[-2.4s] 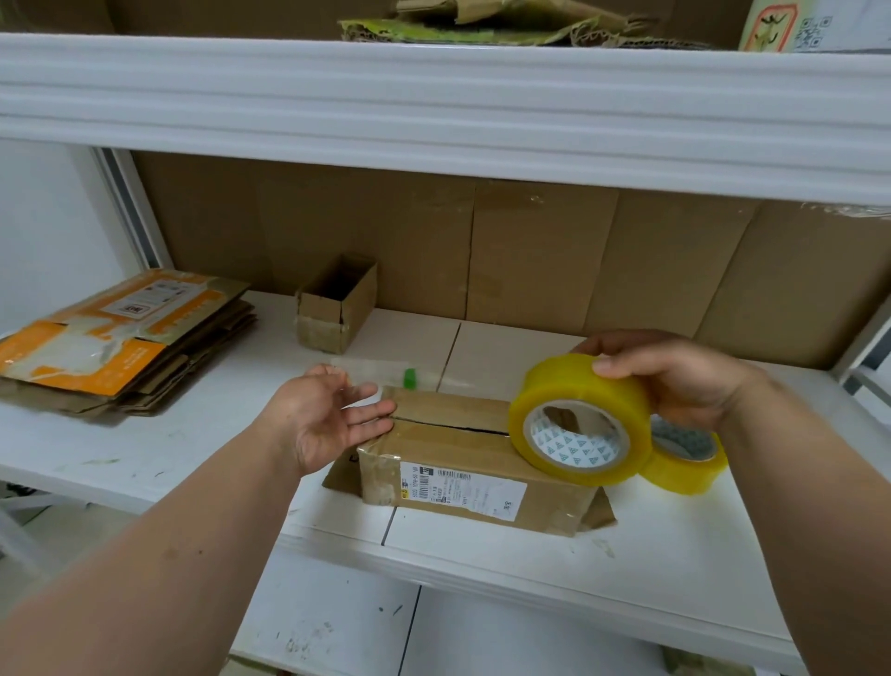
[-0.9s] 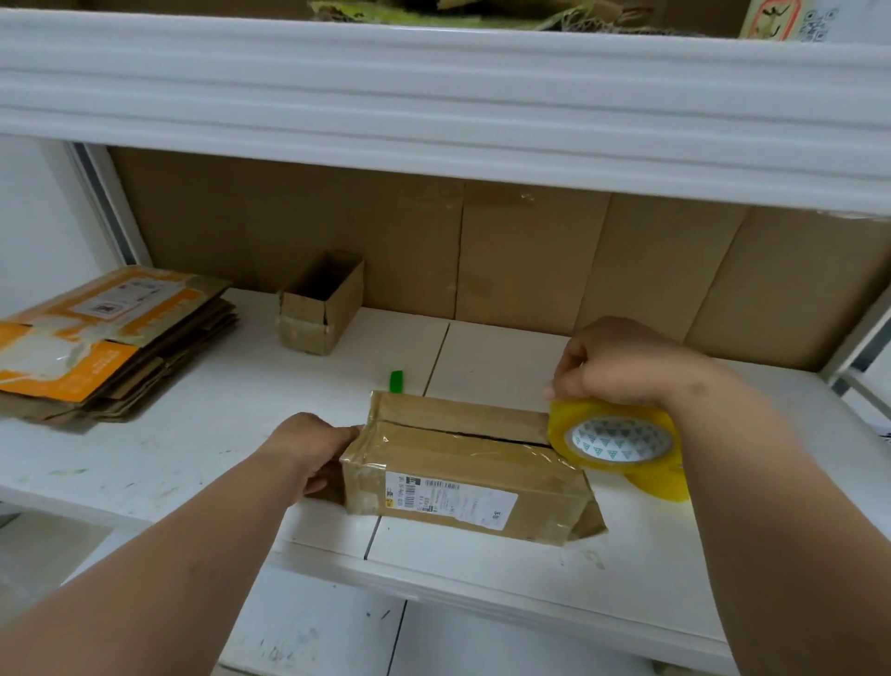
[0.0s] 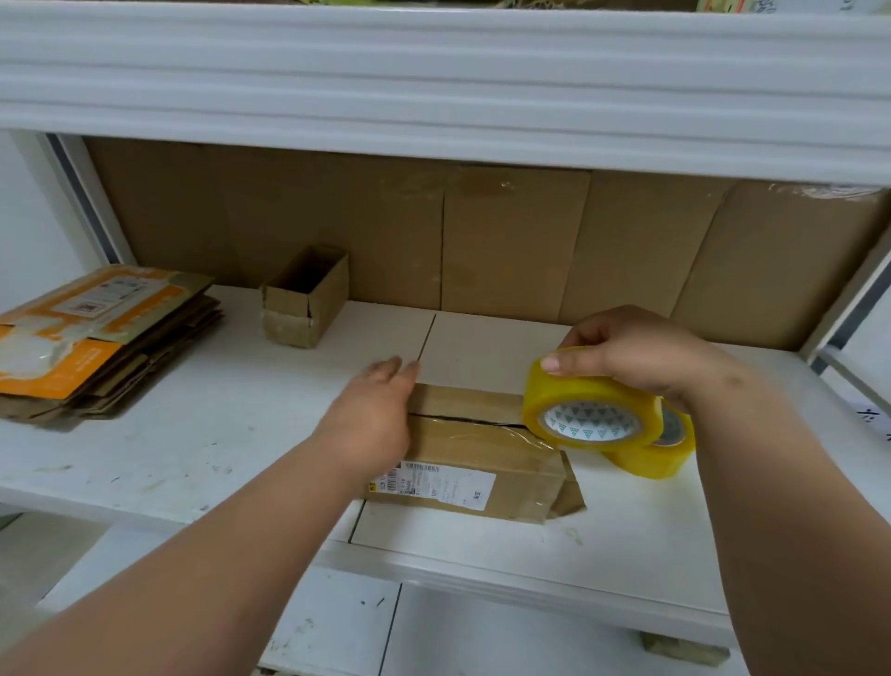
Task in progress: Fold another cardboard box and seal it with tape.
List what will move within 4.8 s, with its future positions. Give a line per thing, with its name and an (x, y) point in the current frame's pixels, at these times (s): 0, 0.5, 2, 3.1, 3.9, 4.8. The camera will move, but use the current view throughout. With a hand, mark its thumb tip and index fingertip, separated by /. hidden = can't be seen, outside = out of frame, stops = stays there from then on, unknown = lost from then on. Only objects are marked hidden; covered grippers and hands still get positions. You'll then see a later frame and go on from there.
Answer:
brown HUYO cardboard box: (466, 456) (466, 456) (470, 406) (459, 376) (446, 361) (412, 351)
yellow tape roll: (592, 408) (594, 409) (557, 506) (468, 490) (447, 465) (389, 478)
left hand: (390, 412)/(411, 347) (476, 460)/(424, 368) (474, 440)/(494, 391) (441, 384)/(468, 359) (446, 404)/(444, 409) (398, 418)/(399, 398)
right hand: (535, 365)/(552, 366) (623, 377)/(635, 391) (583, 494)/(565, 492) (472, 483)/(467, 484) (448, 450)/(442, 451) (421, 407)/(436, 370)

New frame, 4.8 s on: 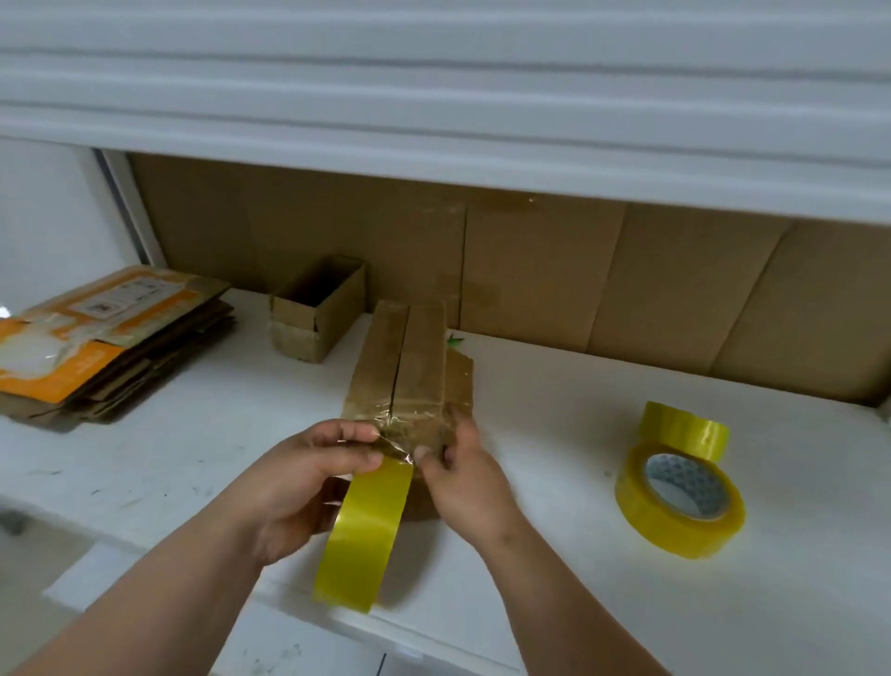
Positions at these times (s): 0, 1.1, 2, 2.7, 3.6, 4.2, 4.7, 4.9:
brown HUYO cardboard box: (408, 383) (306, 365) (316, 376) (278, 392) (82, 436) stops
yellow tape roll: (363, 532) (257, 472) (301, 498) (337, 543) (284, 571) (281, 566) stops
green utility knife: (455, 340) (431, 346) (468, 400) (396, 408) (298, 466) (241, 477) (211, 475) (202, 471)
left hand: (382, 462)/(387, 437) (264, 410)/(266, 391) (291, 445)/(286, 414) (355, 466)/(356, 427) (292, 509)/(292, 456) (280, 509)/(304, 478) stops
right hand: (414, 446)/(437, 404) (433, 372)/(441, 353) (476, 399)/(482, 408) (400, 416)/(406, 405) (338, 450)/(328, 430) (301, 470)/(294, 459) (287, 458)/(297, 465) (294, 453)/(298, 467)

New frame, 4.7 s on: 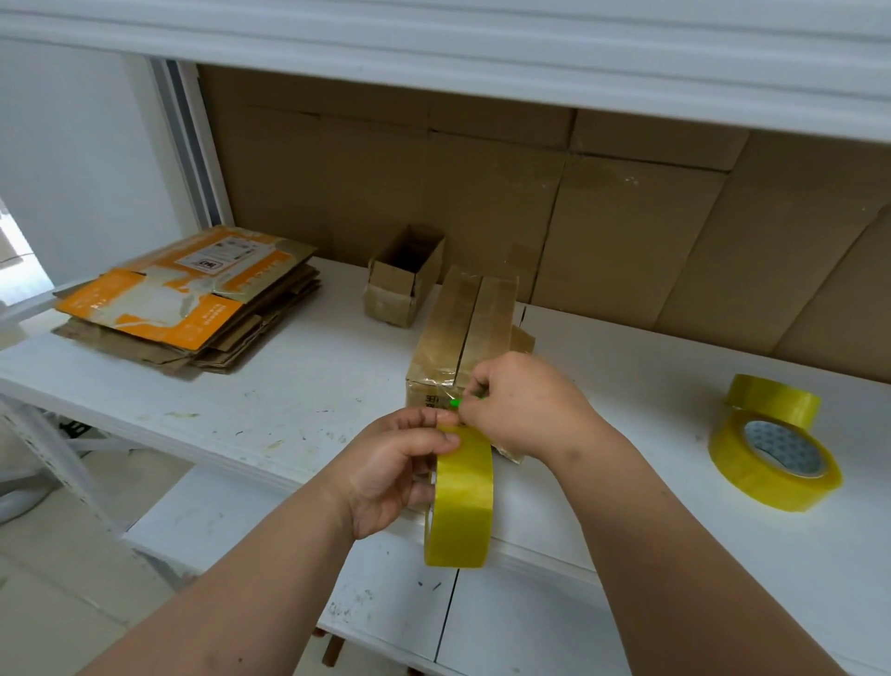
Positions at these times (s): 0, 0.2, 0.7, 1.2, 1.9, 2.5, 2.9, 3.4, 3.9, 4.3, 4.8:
brown HUYO cardboard box: (464, 346) (464, 346) (464, 346) (464, 346) (422, 335) (477, 337) (500, 356) (488, 356) (496, 349) (497, 333) (586, 356)
yellow tape roll: (459, 496) (457, 497) (460, 500) (442, 493) (334, 466) (418, 447) (427, 471) (416, 481) (442, 396) (451, 423) (454, 409)
green utility knife: (458, 404) (456, 400) (488, 416) (513, 428) hidden hidden (562, 479) stops
left hand: (461, 447)/(471, 427) (454, 443)/(468, 424) (466, 454)/(472, 429) (441, 439)/(452, 417) (351, 404)/(361, 397) (433, 384)/(424, 377) (450, 406)/(437, 401) (445, 421)/(433, 410) (438, 313)/(448, 317) (442, 353)/(448, 352) (424, 345)/(431, 352)
right hand: (460, 402)/(470, 409) (465, 399)/(474, 410) (456, 405)/(464, 410) (525, 426)/(526, 426) (452, 376)/(444, 351) (495, 415)/(502, 357) (495, 343)/(550, 334) (477, 373)/(491, 328) (479, 377)/(488, 337) (487, 373)/(489, 383) (445, 420)/(456, 396)

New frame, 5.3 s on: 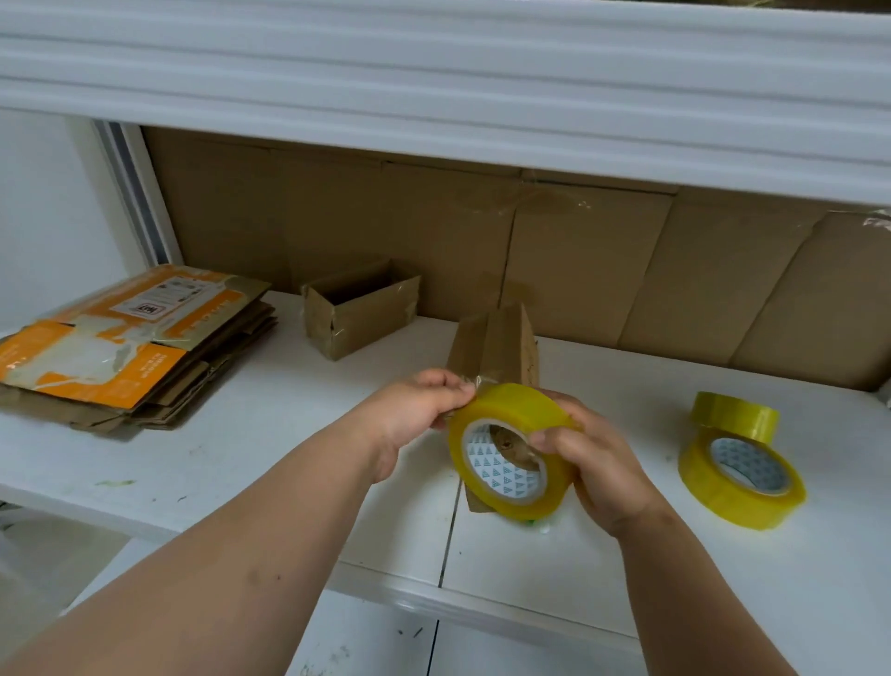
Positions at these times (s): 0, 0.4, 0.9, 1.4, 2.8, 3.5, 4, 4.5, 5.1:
brown HUYO cardboard box: (494, 360) (494, 360) (494, 360) (494, 360) (494, 360) (494, 360) (494, 360) (494, 360) (623, 441)
yellow tape roll: (512, 452) (595, 468) (627, 454) (635, 432) (697, 460) (773, 500) (760, 551) (736, 541) (738, 544)
left hand: (472, 386)/(474, 397) (586, 390)/(556, 409) (529, 399)/(534, 409) (520, 371)/(545, 428) (504, 392)/(514, 402) (552, 400)/(554, 405) (544, 405)/(558, 415) (537, 409)/(544, 419) (544, 442)/(542, 442)
right hand: (529, 441)/(515, 404) (616, 460)/(601, 446) (643, 456)/(616, 433) (679, 456)/(631, 409) (643, 404)/(648, 411) (702, 426)/(707, 441) (691, 464)/(709, 479) (655, 443)/(687, 480) (643, 455)/(707, 485)

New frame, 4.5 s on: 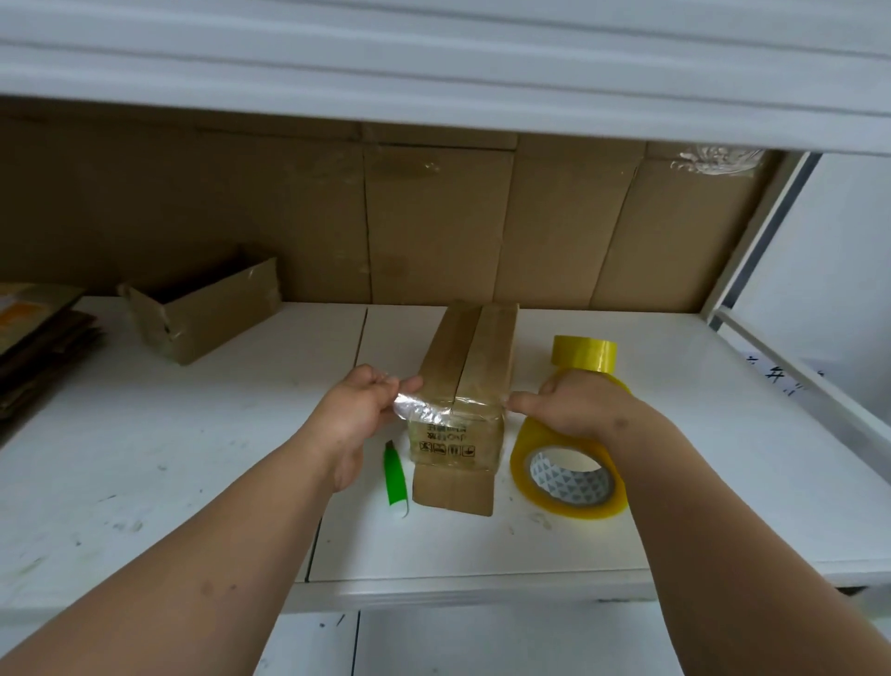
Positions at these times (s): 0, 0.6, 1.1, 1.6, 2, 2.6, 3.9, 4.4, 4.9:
brown HUYO cardboard box: (464, 397) (467, 397) (473, 397) (487, 371) (489, 365) (492, 358) (485, 349) stops
yellow tape roll: (569, 467) (573, 469) (571, 470) (525, 459) (514, 457) (490, 463) stops
green utility knife: (395, 478) (395, 478) (395, 478) (395, 478) (395, 478) (395, 478) (396, 451) (458, 389) (503, 371)
left hand: (391, 381)/(397, 390) (406, 412)/(406, 411) (459, 408)/(436, 375) (456, 376)/(448, 354) (476, 379)/(458, 341) (450, 370)/(445, 353) (378, 464)/(366, 441) (455, 367)/(439, 365) (441, 351)/(438, 384)
right hand: (502, 392)/(537, 421) (493, 406)/(554, 421) (494, 405)/(547, 429) (510, 415)/(515, 404) (535, 440)/(526, 446) (496, 444)/(481, 449) (504, 459)/(498, 464) (501, 410)/(507, 385) (491, 378)/(480, 357)

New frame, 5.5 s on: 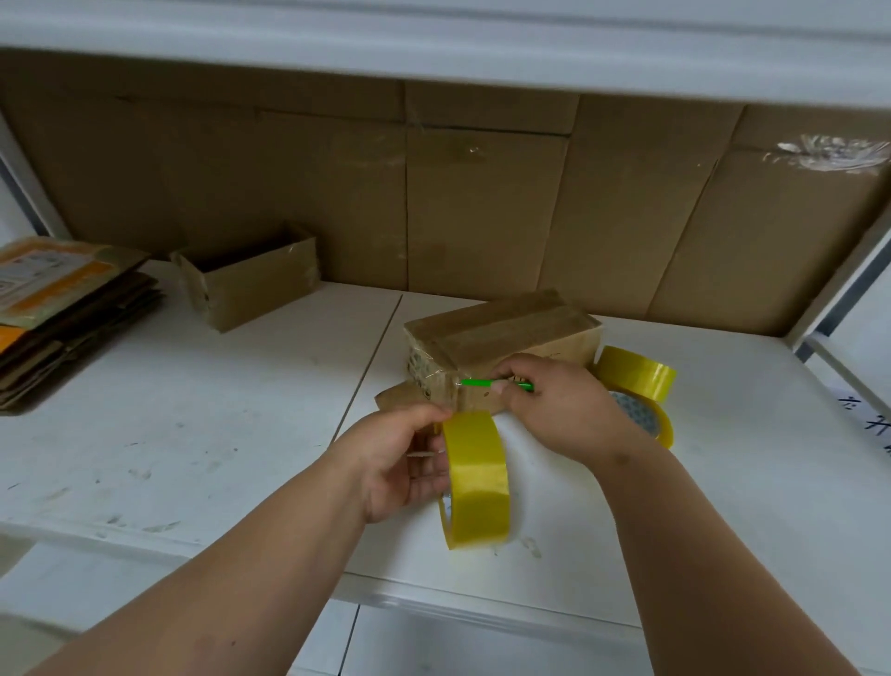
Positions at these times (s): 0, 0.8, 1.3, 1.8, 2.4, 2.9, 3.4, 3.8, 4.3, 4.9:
brown HUYO cardboard box: (498, 348) (498, 348) (498, 348) (498, 348) (490, 342) (496, 346) (496, 346) (476, 344) (414, 344) (354, 345)
yellow tape roll: (475, 478) (466, 471) (472, 472) (448, 471) (472, 470) (439, 447) (436, 437) (409, 411) (359, 397) (327, 419)
green utility knife: (494, 383) (465, 392) (460, 397) (501, 404) (501, 434) stops
left hand: (453, 418)/(457, 419) (442, 418)/(448, 410) (449, 406)/(449, 408) (427, 418)/(431, 411) (446, 403)/(447, 397) (430, 392)/(425, 393) (423, 376)/(426, 373) (374, 360)/(374, 360) (323, 348)/(326, 344) (311, 361)/(312, 357)
right hand: (495, 378)/(487, 379) (480, 372)/(486, 388) (473, 377)/(473, 388) (509, 390)/(509, 398) (500, 334)/(497, 308) (446, 363)/(465, 330) (467, 358)/(461, 324) (476, 352)/(466, 303) (475, 348)/(470, 312) (406, 371)/(406, 342)

